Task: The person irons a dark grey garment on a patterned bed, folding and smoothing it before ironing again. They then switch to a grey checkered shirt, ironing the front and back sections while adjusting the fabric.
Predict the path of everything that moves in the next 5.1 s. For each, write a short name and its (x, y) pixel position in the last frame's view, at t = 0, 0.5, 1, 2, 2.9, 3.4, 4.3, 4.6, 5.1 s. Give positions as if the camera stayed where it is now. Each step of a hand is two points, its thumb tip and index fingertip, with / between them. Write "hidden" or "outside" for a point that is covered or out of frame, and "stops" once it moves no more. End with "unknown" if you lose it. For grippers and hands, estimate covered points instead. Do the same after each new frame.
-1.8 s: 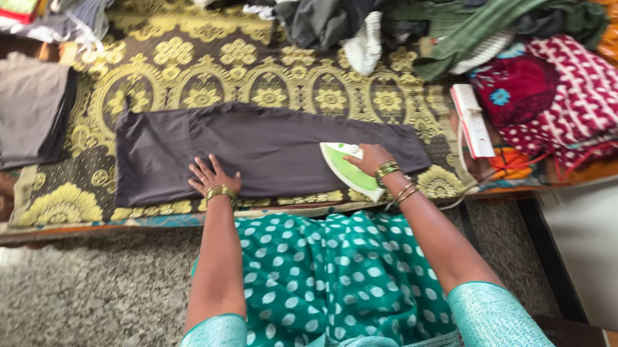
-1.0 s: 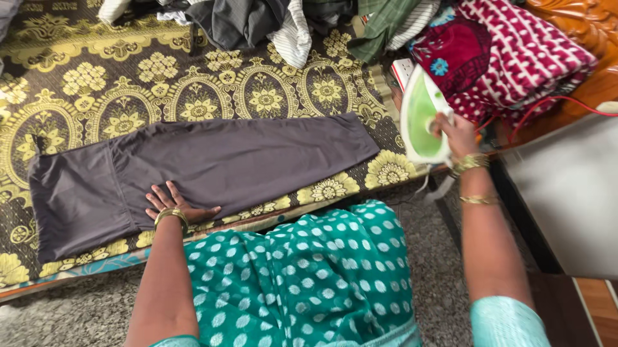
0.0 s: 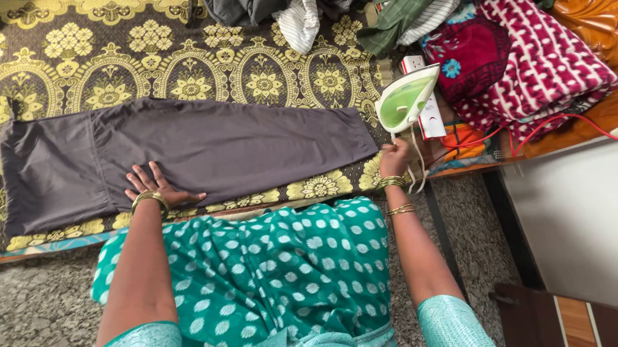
dark grey trousers: (183, 156) (201, 155) (204, 157) (153, 164) (204, 148) (202, 148) (198, 149) (197, 147) (192, 148)
left hand: (203, 197)/(149, 162) (218, 199)/(162, 162) (307, 152)/(287, 121) (209, 151)/(220, 151) (196, 143)/(181, 121) (159, 142)/(164, 107) (122, 161)/(96, 141) (125, 146)/(115, 141) (114, 159)/(95, 142)
right hand: (388, 142)/(402, 137) (383, 120)/(379, 121) (375, 141)/(365, 134) (200, 205)/(208, 163) (273, 141)/(279, 121) (250, 166)/(255, 160) (248, 171)/(251, 155) (248, 183)/(254, 168) (242, 203)/(254, 180)

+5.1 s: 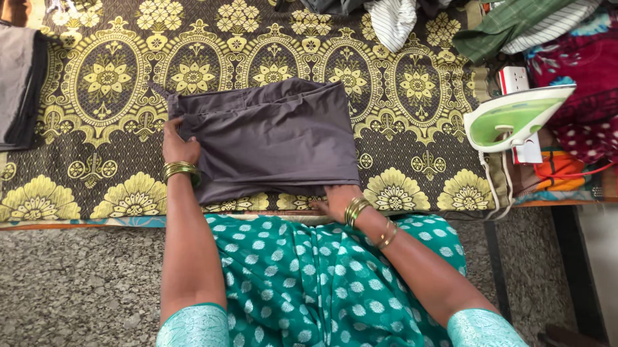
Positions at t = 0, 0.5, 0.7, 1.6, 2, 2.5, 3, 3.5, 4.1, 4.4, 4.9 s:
dark grey trousers: (268, 138) (274, 138) (278, 135) (264, 144) (279, 146) (270, 140) (262, 141) (247, 139) (252, 144) (254, 143) (254, 138)
green and white iron: (515, 119) (515, 119) (515, 119) (515, 119) (522, 122) (418, 133) (344, 131) (340, 140) (456, 90) (443, 109) (444, 104)
left hand: (193, 139)/(178, 120) (240, 152)/(215, 118) (263, 163)/(228, 113) (350, 139)/(346, 112) (377, 173)/(373, 144) (310, 140)/(293, 110) (332, 182)/(309, 143) (330, 209)/(338, 200) (347, 189)/(346, 181) (333, 141)/(333, 124) (343, 142)/(335, 102)
right hand: (312, 202)/(324, 179) (326, 171)/(332, 148) (326, 183)/(335, 147) (401, 155)/(406, 151) (509, 127)/(516, 137) (419, 125)/(426, 126) (339, 114)/(357, 119) (334, 120)/(352, 117) (444, 105)/(449, 101) (419, 129)/(428, 123) (358, 186)/(361, 183)

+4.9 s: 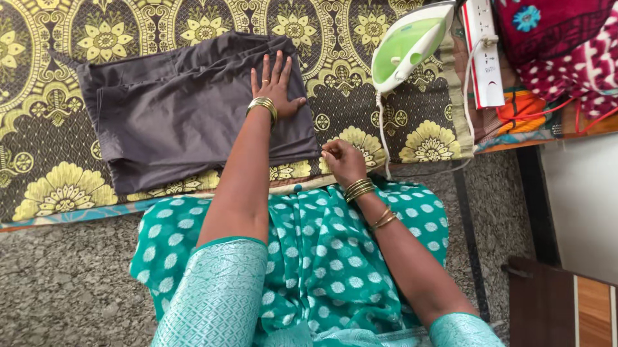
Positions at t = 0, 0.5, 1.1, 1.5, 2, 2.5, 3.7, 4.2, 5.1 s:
dark grey trousers: (198, 111) (198, 110) (196, 112) (197, 113) (196, 111) (193, 114) (198, 113) (207, 102) (205, 112)
left hand: (304, 103)/(289, 56) (304, 102)/(288, 56) (305, 103)/(288, 56) (304, 103)/(287, 57) (303, 101)/(285, 55) (302, 101)/(283, 56) (304, 101)/(285, 57) (274, 104)/(264, 70) (206, 158)/(181, 120)
right hand: (324, 152)/(326, 148) (318, 156)/(324, 156) (312, 173)/(312, 171) (305, 145)/(311, 144) (314, 158)/(317, 154) (306, 158)/(314, 156) (317, 163)/(317, 165) (279, 135)/(287, 103) (403, 59)/(431, 58)

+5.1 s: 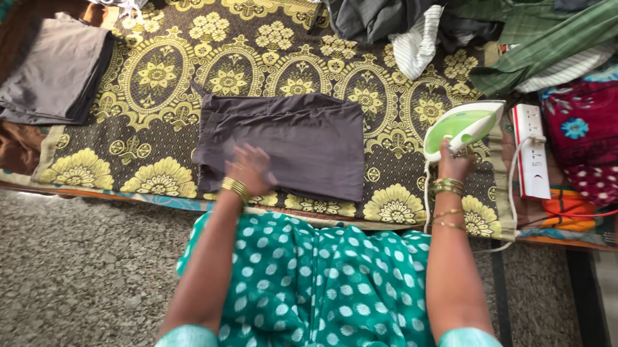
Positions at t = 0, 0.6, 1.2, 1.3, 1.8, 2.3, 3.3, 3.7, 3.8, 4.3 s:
dark grey trousers: (283, 147) (270, 134) (272, 139) (271, 137) (276, 135) (279, 137) (279, 131) (283, 132) (283, 130) (289, 136)
green and white iron: (462, 129) (410, 121) (343, 133) (342, 120) (323, 174) (319, 133) (289, 142) (279, 174) (275, 165) (259, 157)
left hand: (271, 182)/(262, 149) (362, 213)/(373, 203) (267, 173)/(241, 129) (269, 175)/(244, 131) (276, 174)/(249, 130) (271, 170)/(242, 128) (229, 137)/(222, 122) (225, 134)/(221, 120) stops
right hand: (446, 143)/(470, 147) (423, 114)/(425, 125) (351, 112)/(367, 122) (350, 99)/(366, 110) (333, 153)/(346, 166) (326, 109)/(341, 122) (290, 120)/(307, 130) (285, 159)/(302, 155) (279, 149)/(298, 146) (262, 143)/(283, 139)

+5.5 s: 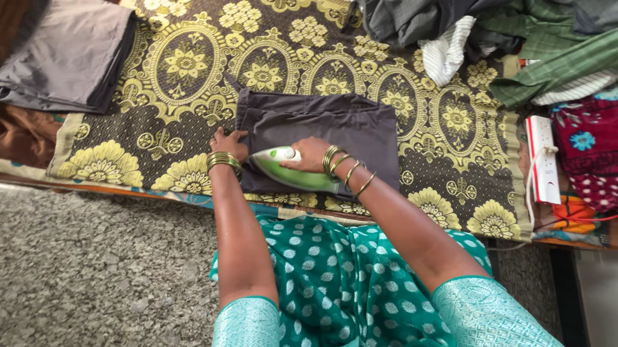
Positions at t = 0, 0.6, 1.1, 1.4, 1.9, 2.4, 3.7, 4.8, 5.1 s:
dark grey trousers: (315, 143) (313, 142) (315, 145) (312, 151) (305, 148) (308, 149) (328, 160) (328, 160) (324, 158)
green and white iron: (293, 168) (372, 191) (481, 179) (513, 143) (493, 159) stops
left hand: (238, 151)/(244, 131) (244, 143)/(243, 129) (274, 134)/(261, 116) (323, 164)/(314, 130) (333, 177)/(327, 140) (344, 171)/(330, 139) (304, 134)/(291, 120) (297, 141)/(296, 109) (308, 160)/(307, 124)
right hand: (282, 167)/(295, 160) (365, 183)/(376, 177) (481, 168)/(504, 161) (515, 146)/(514, 147) (454, 178)/(469, 181) (370, 156)/(376, 159) (296, 188)/(309, 152) (350, 193)/(348, 188) (361, 204)/(360, 198)

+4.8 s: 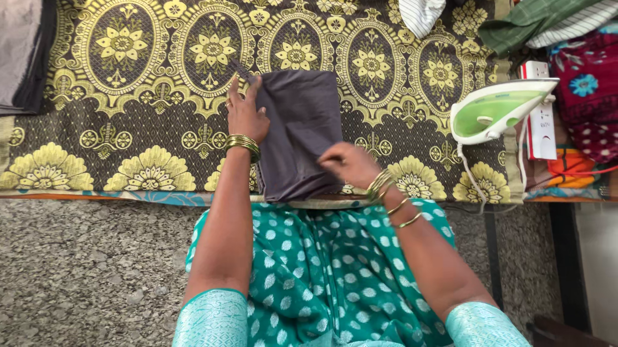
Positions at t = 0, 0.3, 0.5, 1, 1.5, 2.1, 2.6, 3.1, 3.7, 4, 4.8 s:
dark grey trousers: (299, 133) (297, 130) (296, 130) (306, 125) (343, 127) (352, 135) (350, 146) (349, 141) (341, 130) (343, 128) (341, 133)
left hand: (264, 114)/(255, 78) (281, 134)/(274, 92) (280, 134)/(271, 92) (276, 115)/(243, 94) (286, 148)/(275, 154) (311, 136)/(288, 126) (307, 103)/(292, 112) (300, 97)/(292, 104) (289, 99)/(269, 91) (306, 142)/(275, 121) (339, 140)/(321, 103)
right hand: (325, 169)/(324, 164) (344, 177)/(342, 170) (345, 179)/(347, 173) (342, 188)/(341, 156) (416, 126)/(416, 120) (397, 120)/(414, 104) (390, 108)/(400, 109) (418, 102)/(415, 111) (399, 111)/(413, 114) (401, 127)/(407, 142) (369, 116)/(387, 93)

